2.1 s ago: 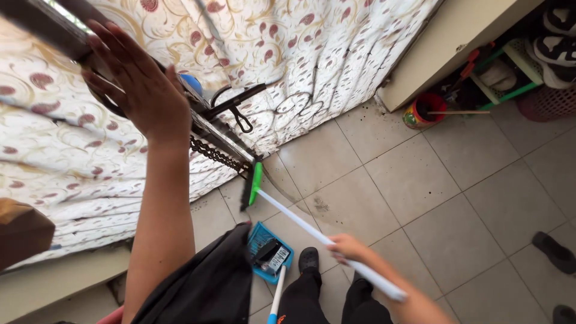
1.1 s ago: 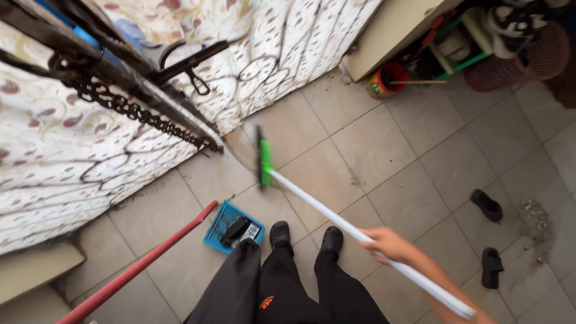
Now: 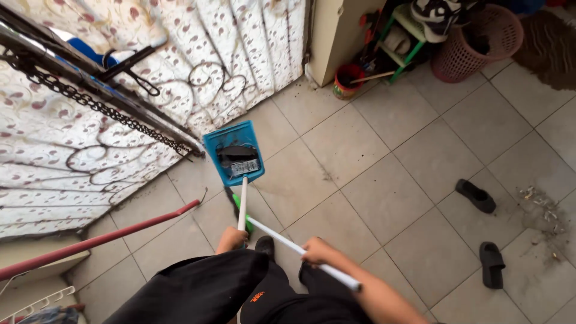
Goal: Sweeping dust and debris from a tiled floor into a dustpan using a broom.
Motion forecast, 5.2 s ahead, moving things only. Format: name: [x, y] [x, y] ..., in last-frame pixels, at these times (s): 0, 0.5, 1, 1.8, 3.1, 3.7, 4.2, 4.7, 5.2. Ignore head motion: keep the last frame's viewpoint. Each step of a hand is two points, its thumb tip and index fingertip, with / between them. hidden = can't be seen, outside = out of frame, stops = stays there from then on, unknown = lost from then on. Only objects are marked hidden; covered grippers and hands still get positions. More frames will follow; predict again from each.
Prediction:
green broom with pale blue handle: [288, 243] [382, 215] [305, 136] [403, 216] [485, 253] [570, 270] [530, 280] [510, 283] [508, 276]
blue long-handled dustpan: [236, 157] [273, 138] [263, 118] [329, 116] [483, 138] [513, 159] [503, 159] stops
black slide sandal: [475, 196] [475, 196] [475, 196] [475, 196] [475, 196] [475, 196] [475, 196] [502, 242] [530, 280]
left hand: [248, 233]/[245, 237] [266, 206]/[265, 209] [236, 172]/[233, 172] [275, 137]/[274, 135] [462, 136]/[460, 136] [535, 147]/[531, 151] [478, 202]/[489, 206] [489, 240]/[503, 234] [508, 271]/[530, 274]
right hand: [305, 257]/[309, 256] [396, 236]/[394, 235] [309, 151]/[307, 155] [394, 228]/[397, 228] [485, 264]/[479, 266] [544, 254]/[540, 264] [513, 265]/[510, 271] [494, 268]/[494, 273] [495, 263]/[493, 269]

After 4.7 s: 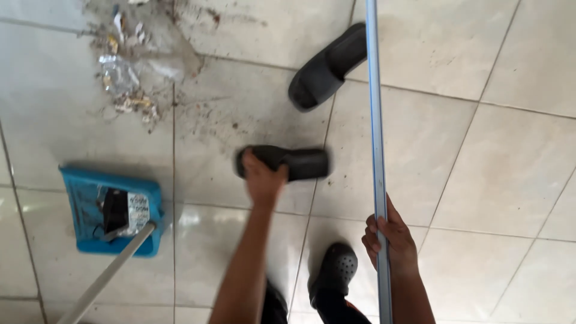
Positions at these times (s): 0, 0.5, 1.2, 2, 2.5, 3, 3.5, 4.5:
green broom with pale blue handle: [377, 144] [356, 140] [389, 164] outside outside outside outside outside
black slide sandal: [284, 164] [339, 97] [269, 165] outside hidden hidden outside outside
black slide sandal: [328, 68] [328, 68] [287, 121] hidden hidden hidden outside outside
left hand: [286, 167]/[254, 142] [326, 111]/[312, 75] [255, 124]/[262, 123] outside unknown
right hand: [381, 217]/[379, 189] [363, 207]/[363, 181] [400, 227]/[393, 190] outside outside outside outside outside

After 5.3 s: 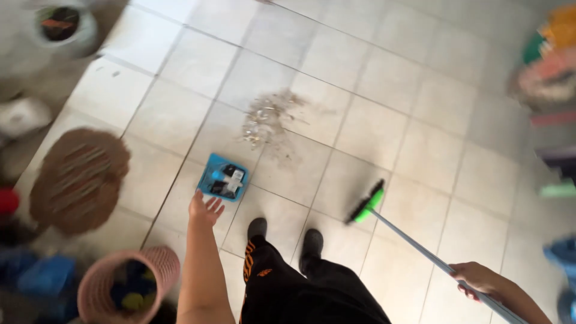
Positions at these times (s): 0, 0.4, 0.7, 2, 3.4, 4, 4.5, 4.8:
green broom with pale blue handle: [421, 249] [328, 238] [284, 180] [346, 159] [346, 97] [313, 125] [292, 138] [256, 288]
blue long-handled dustpan: [224, 179] [224, 167] [223, 164] [217, 144] [214, 173] [211, 215] [160, 242] [130, 248]
left hand: [200, 190]/[203, 194] [206, 167]/[223, 176] [215, 160]/[227, 167] [234, 157]/[235, 160] [240, 194]/[235, 194] [249, 238]/[242, 236] [219, 278]/[210, 272] outside
right hand: [446, 277]/[442, 277] [330, 261]/[333, 264] [288, 201]/[292, 197] [354, 180]/[359, 185] [366, 104]/[363, 105] [346, 124]/[343, 126] [315, 133]/[315, 136] [280, 273]/[281, 272]

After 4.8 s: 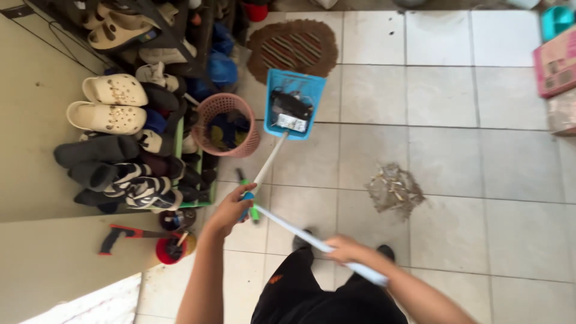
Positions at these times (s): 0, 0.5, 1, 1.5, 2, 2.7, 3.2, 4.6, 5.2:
green broom with pale blue handle: [301, 234] [275, 211] [367, 214] [326, 168] [342, 152] [356, 195] [354, 223] [451, 231] [442, 227]
blue long-handled dustpan: [292, 106] [257, 97] [254, 79] [254, 64] [270, 36] [274, 25] [296, 61] [331, 156] [343, 185]
left hand: [253, 202]/[256, 185] [208, 206]/[216, 187] [217, 187]/[223, 169] [226, 176]/[230, 159] [242, 151]/[244, 136] [256, 148]/[258, 133] [268, 171]/[271, 157] [306, 206]/[306, 197] [318, 204]/[313, 208]
right hand: [325, 253]/[326, 254] [290, 231]/[294, 234] [378, 240]/[376, 237] [335, 186]/[334, 190] [353, 166]/[350, 166] [368, 212]/[362, 207] [373, 252]/[368, 247] [474, 246]/[473, 254] [455, 246]/[449, 248]

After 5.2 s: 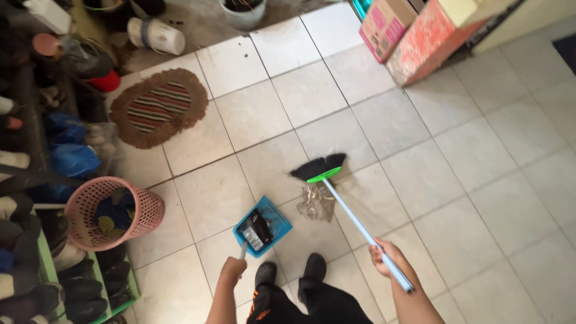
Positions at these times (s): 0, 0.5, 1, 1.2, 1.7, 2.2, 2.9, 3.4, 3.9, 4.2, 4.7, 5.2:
green broom with pale blue handle: [358, 224] [399, 258] [355, 267] [352, 262] [364, 227] [340, 255] [329, 240] [364, 266] [424, 245] [412, 271] [353, 274] [346, 241]
blue long-handled dustpan: [261, 228] [271, 217] [277, 207] [278, 206] [279, 203] [282, 204] [279, 205] [282, 207] [273, 192] [274, 193] [258, 166] [227, 174]
left hand: [244, 262]/[242, 267] [248, 230]/[250, 233] [268, 219]/[267, 218] [270, 217]/[270, 216] [267, 217]/[267, 217] [265, 213]/[265, 214] [260, 219]/[261, 221] [240, 256]/[241, 260] [228, 277]/[228, 283] [234, 268]/[237, 267] [223, 249]/[224, 253] [195, 276]/[197, 279]
right hand: [375, 236]/[372, 240] [422, 297]/[418, 289] [358, 284]/[357, 284] [367, 289]/[361, 291] [363, 253]/[368, 246] [358, 286]/[358, 279] [337, 263]/[337, 263] [385, 294]/[371, 279] [499, 310]/[490, 287] [448, 301]/[444, 292] [370, 301]/[367, 293] [356, 266]/[354, 256]

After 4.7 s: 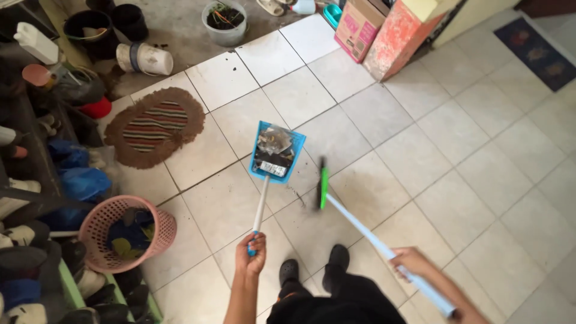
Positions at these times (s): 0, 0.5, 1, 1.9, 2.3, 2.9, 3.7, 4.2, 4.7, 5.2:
green broom with pale blue handle: [373, 239] [362, 212] [341, 247] [315, 224] [350, 244] [295, 286] [305, 316] outside [336, 299] [273, 317]
blue long-handled dustpan: [275, 153] [250, 162] [223, 178] [205, 192] [208, 189] [203, 210] [189, 236] [137, 251] [140, 245] [148, 244]
left hand: [253, 232]/[255, 235] [233, 257]/[235, 259] [220, 277]/[223, 279] [211, 296]/[214, 299] [209, 289]/[212, 291] outside outside outside outside outside
right hand: [393, 258]/[388, 254] [375, 232]/[371, 225] [366, 264]/[362, 262] [354, 231]/[341, 227] [428, 275]/[405, 260] [328, 294]/[322, 291] [345, 322]/[332, 316] outside [353, 319]/[348, 307] outside/[293, 321]

